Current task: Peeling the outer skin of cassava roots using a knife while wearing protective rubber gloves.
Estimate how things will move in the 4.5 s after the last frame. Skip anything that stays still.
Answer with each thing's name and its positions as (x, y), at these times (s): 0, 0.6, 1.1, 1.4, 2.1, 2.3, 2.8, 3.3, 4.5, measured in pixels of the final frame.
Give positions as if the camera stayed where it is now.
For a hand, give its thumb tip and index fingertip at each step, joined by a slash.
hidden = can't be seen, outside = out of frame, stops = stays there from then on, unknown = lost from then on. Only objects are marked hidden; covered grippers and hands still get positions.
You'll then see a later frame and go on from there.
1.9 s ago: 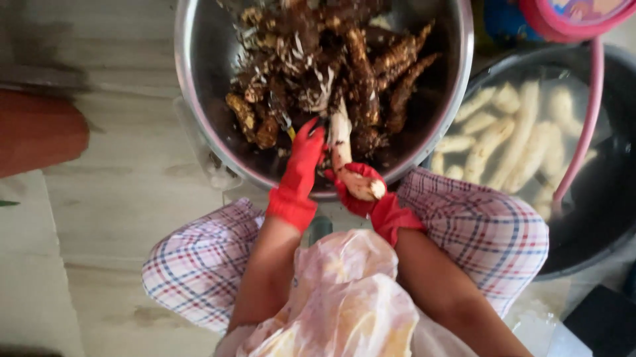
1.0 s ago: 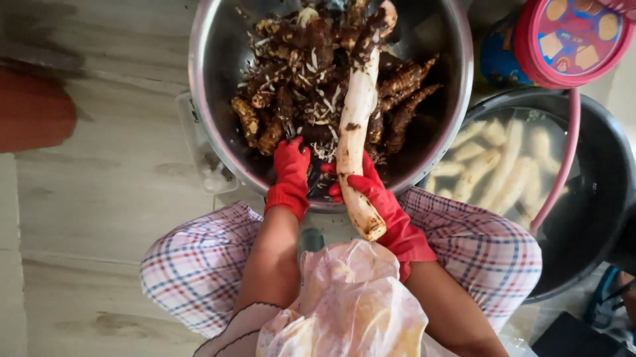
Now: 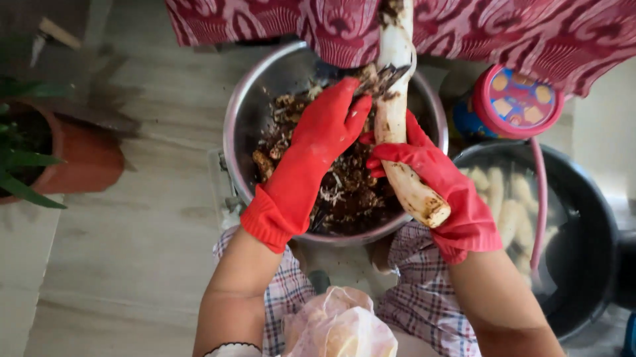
long partly peeled cassava root: (393, 104) (387, 116) (390, 120) (397, 117) (394, 121) (396, 120) (398, 117) (396, 113) (435, 102)
yellow-handled knife: (376, 82) (377, 80) (375, 95) (383, 110) (387, 86) (384, 93) (378, 97) (383, 79) (421, 157)
left hand: (367, 103)/(359, 80) (371, 92)/(357, 90) (382, 110)/(358, 104) (391, 119)/(365, 110) (374, 99)/(362, 91) (386, 109)/(363, 101) (386, 103)/(379, 109) (381, 94)/(377, 102) (428, 181)/(401, 162)
right hand: (375, 151)/(380, 112) (375, 151)/(382, 100) (376, 151)/(380, 100) (380, 149)/(396, 100) (381, 147)/(387, 99) (382, 148)/(385, 100) (381, 145)/(394, 97) (417, 102)/(377, 122) (466, 92)/(477, 67)

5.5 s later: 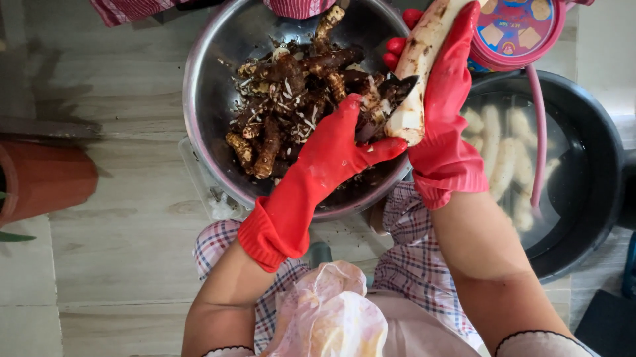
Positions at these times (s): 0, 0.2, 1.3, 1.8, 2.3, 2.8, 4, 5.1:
long partly peeled cassava root: (424, 48) (428, 48) (431, 56) (415, 60) (413, 57) (393, 39) (390, 65) (372, 78)
yellow-handled knife: (383, 101) (388, 103) (396, 115) (398, 127) (395, 124) (386, 128) (382, 122) (380, 98)
left hand: (403, 144)/(375, 111) (404, 137)/(386, 112) (405, 162)/(386, 115) (403, 164)/(398, 126) (370, 100)/(388, 109) (392, 146)/(378, 118) (387, 133)/(371, 124) (369, 100)/(359, 93)
right hand: (479, 10)/(404, 18) (485, 13)/(416, 16) (447, 24)/(415, 19) (425, 23)/(385, 42) (427, 20)/(378, 18) (413, 27)/(370, 20) (391, 65)/(395, 39) (374, 82)/(378, 48)

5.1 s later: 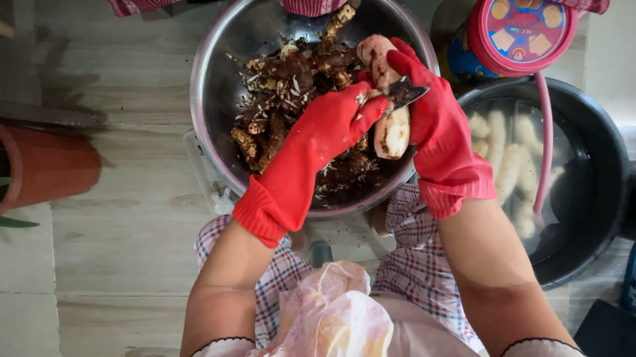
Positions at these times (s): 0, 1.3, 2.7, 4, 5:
long partly peeled cassava root: (386, 79) (410, 69) (391, 57) (362, 98) (357, 104)
yellow-handled knife: (392, 99) (391, 104) (300, 38) (347, 73) (352, 61)
left hand: (382, 101)/(370, 93) (379, 108)/(375, 97) (314, 52)/(289, 43) (341, 97)/(336, 46) (353, 83)/(323, 23)
right hand: (387, 83)/(392, 49) (397, 66)/(411, 39) (421, 43)/(375, 32) (377, 66)/(367, 66) (368, 83)/(357, 55)

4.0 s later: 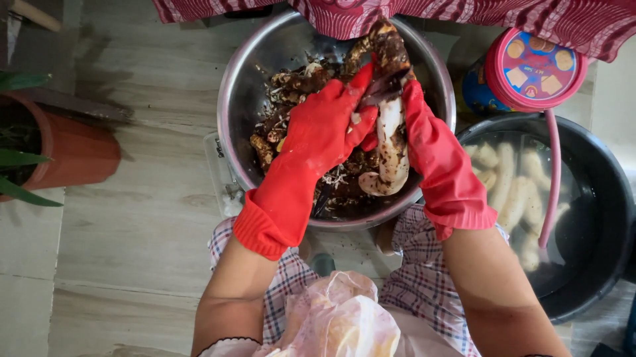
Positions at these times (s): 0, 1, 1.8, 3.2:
long partly peeled cassava root: (391, 114) (386, 119) (381, 125) (392, 124)
yellow-handled knife: (378, 91) (384, 81) (382, 81) (357, 68)
left hand: (370, 112)/(369, 66) (384, 100)/(360, 45) (381, 100)/(357, 33) (366, 74)/(360, 36)
right hand: (411, 85)/(395, 87) (401, 100)/(389, 76) (394, 107)/(390, 88) (413, 97)/(369, 137)

